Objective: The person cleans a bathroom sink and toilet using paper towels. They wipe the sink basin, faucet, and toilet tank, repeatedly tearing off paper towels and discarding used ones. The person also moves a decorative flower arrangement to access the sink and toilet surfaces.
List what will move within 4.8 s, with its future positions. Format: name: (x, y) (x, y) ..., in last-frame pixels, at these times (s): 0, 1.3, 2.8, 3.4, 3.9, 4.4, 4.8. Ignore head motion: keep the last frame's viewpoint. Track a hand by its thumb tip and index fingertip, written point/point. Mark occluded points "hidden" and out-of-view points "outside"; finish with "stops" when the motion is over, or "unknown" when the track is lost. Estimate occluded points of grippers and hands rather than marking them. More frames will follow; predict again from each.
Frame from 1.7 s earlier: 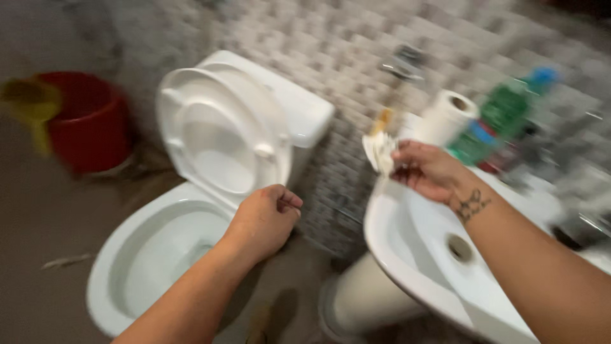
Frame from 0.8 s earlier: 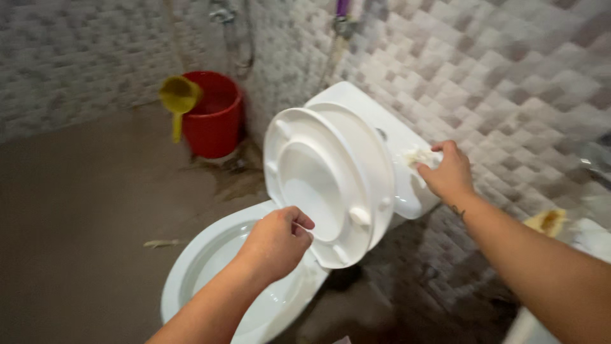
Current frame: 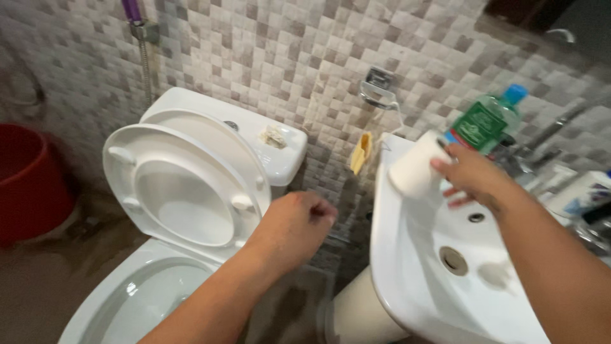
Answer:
white toilet paper roll: (420, 165) (503, 325) outside (337, 331) (313, 321) (301, 310) (326, 330)
torn sheet of toilet paper: hidden outside outside (501, 325) (508, 237) outside (484, 264)
left hand: (328, 221)/(327, 214) outside/(497, 227) outside/(497, 306) (457, 335)/(480, 303) (415, 342)/(422, 275) (392, 260)/(397, 278) (424, 328)/(439, 305)
right hand: (431, 165)/(437, 157) outside outside outside (558, 216)/(531, 211) outside (475, 193)/(462, 187)

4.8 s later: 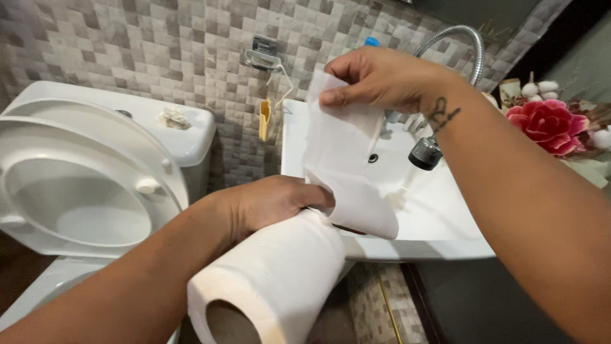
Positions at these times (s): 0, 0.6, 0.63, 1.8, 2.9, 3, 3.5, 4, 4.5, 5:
white toilet paper roll: (267, 282) (251, 277) (249, 276) (283, 197) (262, 181) (262, 180) (254, 178) (242, 200) (210, 249) (226, 257)
torn sheet of toilet paper: (346, 162) (302, 195) (302, 195) (330, 136) (303, 111) (305, 107) (302, 111) (285, 140) (280, 191) (381, 234)
left hand: (313, 226)/(327, 209) (299, 190)/(315, 204) (299, 190)/(315, 203) (317, 143)/(312, 156) (272, 127)/(273, 139) (272, 127)/(272, 140) (254, 120)/(253, 133) (232, 148)/(231, 176) (207, 205)/(208, 222) (220, 212)/(216, 231)
right hand: (321, 103)/(320, 106) (317, 186)/(305, 187) (324, 171)/(308, 177) (338, 139)/(329, 142) (309, 127)/(301, 113) (311, 126)/(300, 111) (310, 133)/(301, 116) (311, 158)/(292, 144) (310, 200)/(286, 188) (373, 235)/(362, 241)

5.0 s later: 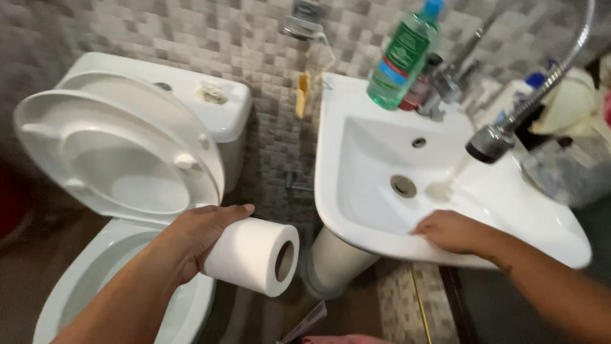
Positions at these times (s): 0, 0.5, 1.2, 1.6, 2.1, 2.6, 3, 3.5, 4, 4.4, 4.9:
white toilet paper roll: (252, 256) (242, 257) (256, 242) (259, 223) (255, 206) (278, 205) (276, 207) (316, 215) (371, 176) (385, 167) (354, 138)
torn sheet of toilet paper: (418, 235) (392, 228) (356, 217) (367, 206) (350, 178) (359, 162) hidden hidden hidden hidden (372, 189)
left hand: (246, 209)/(242, 225) (234, 208)/(225, 223) (251, 195)/(244, 212) (253, 174)/(243, 192) (247, 156)/(236, 176) (270, 160)/(263, 176) (268, 159)/(260, 179) (315, 157)/(302, 171) (376, 120)/(360, 133) (392, 115)/(369, 127) (362, 85)/(343, 98)
right hand: (410, 235)/(396, 239) (426, 227)/(427, 235) (362, 227)/(360, 229) (354, 194)/(355, 197) (353, 178)/(350, 174) (365, 164)/(362, 161) (424, 225)/(419, 225) (367, 221)/(366, 222) (519, 250)/(519, 248) (462, 216)/(464, 216) (379, 201)/(372, 195)

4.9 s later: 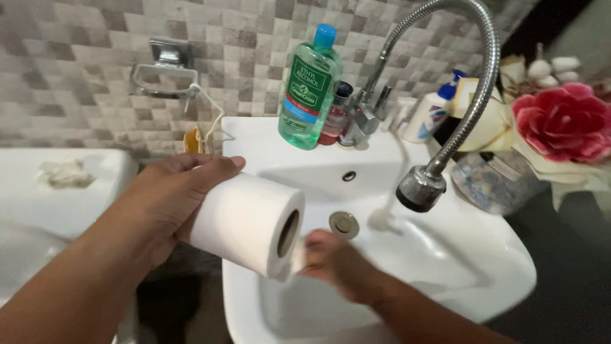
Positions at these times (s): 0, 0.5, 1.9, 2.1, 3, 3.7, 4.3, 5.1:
white toilet paper roll: (248, 224) (288, 207) (268, 135) (260, 115) hidden (262, 115) stops
torn sheet of toilet paper: (299, 256) (414, 165) (415, 173) (414, 178) hidden hidden (419, 212) (435, 226)
left hand: (236, 161)/(226, 171) (266, 150)/(270, 138) (239, 136)/(255, 130) (245, 117)/(255, 104) (256, 144)/(268, 108) (251, 166)/(256, 136) (255, 164)/(261, 142) (419, 185)/(397, 160)
right hand: (309, 270)/(301, 263) (423, 166)/(443, 162) (394, 164)/(420, 166) (392, 167)/(424, 172) (416, 192)/(392, 171) (448, 184)/(405, 165) (442, 204)/(416, 182) (440, 195)/(428, 180)

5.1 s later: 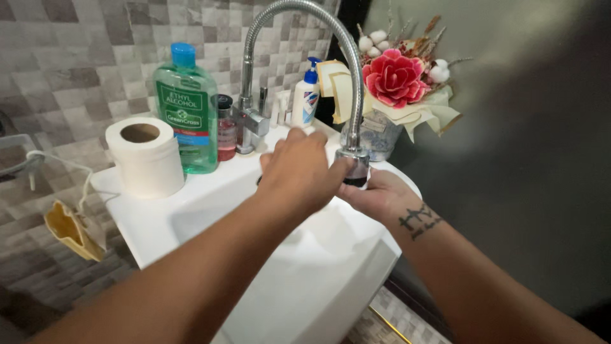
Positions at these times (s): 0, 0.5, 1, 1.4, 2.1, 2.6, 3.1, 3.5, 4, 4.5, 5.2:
torn sheet of toilet paper: (364, 193) (372, 196) (370, 213) (361, 197) (381, 199) (424, 190) (385, 205) (185, 278) outside outside outside
left hand: (347, 166)/(320, 151) (298, 211)/(282, 191) (305, 217)/(299, 197) (295, 226)/(290, 208) (325, 218)/(319, 202) (395, 221)/(376, 211) (323, 234)/(320, 246) (146, 264)/(143, 261) outside outside outside
right hand: (359, 167)/(345, 158) (382, 185)/(362, 181) (388, 194)/(365, 196) (367, 195)/(357, 189) (397, 200)/(389, 197) (431, 190)/(421, 179) (393, 202)/(382, 196) (197, 257)/(193, 251) outside outside outside

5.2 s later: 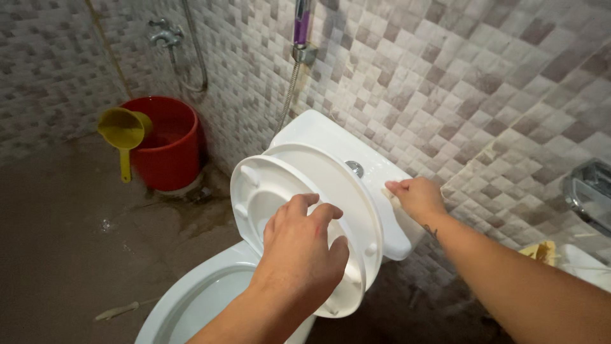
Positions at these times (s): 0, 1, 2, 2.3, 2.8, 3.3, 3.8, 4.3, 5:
crumpled white tissue wad: hidden hidden (408, 218) (473, 259) outside outside outside stops
torn sheet of toilet paper: (390, 191) (384, 179) (405, 210) (475, 245) outside outside outside stops
left hand: (339, 243)/(336, 211) (327, 247)/(322, 218) (364, 239)/(366, 215) (445, 250)/(452, 223) outside outside outside unknown
right hand: (387, 186)/(395, 186) (387, 179)/(385, 170) (411, 204)/(402, 196) (500, 255)/(480, 237) outside outside outside unknown

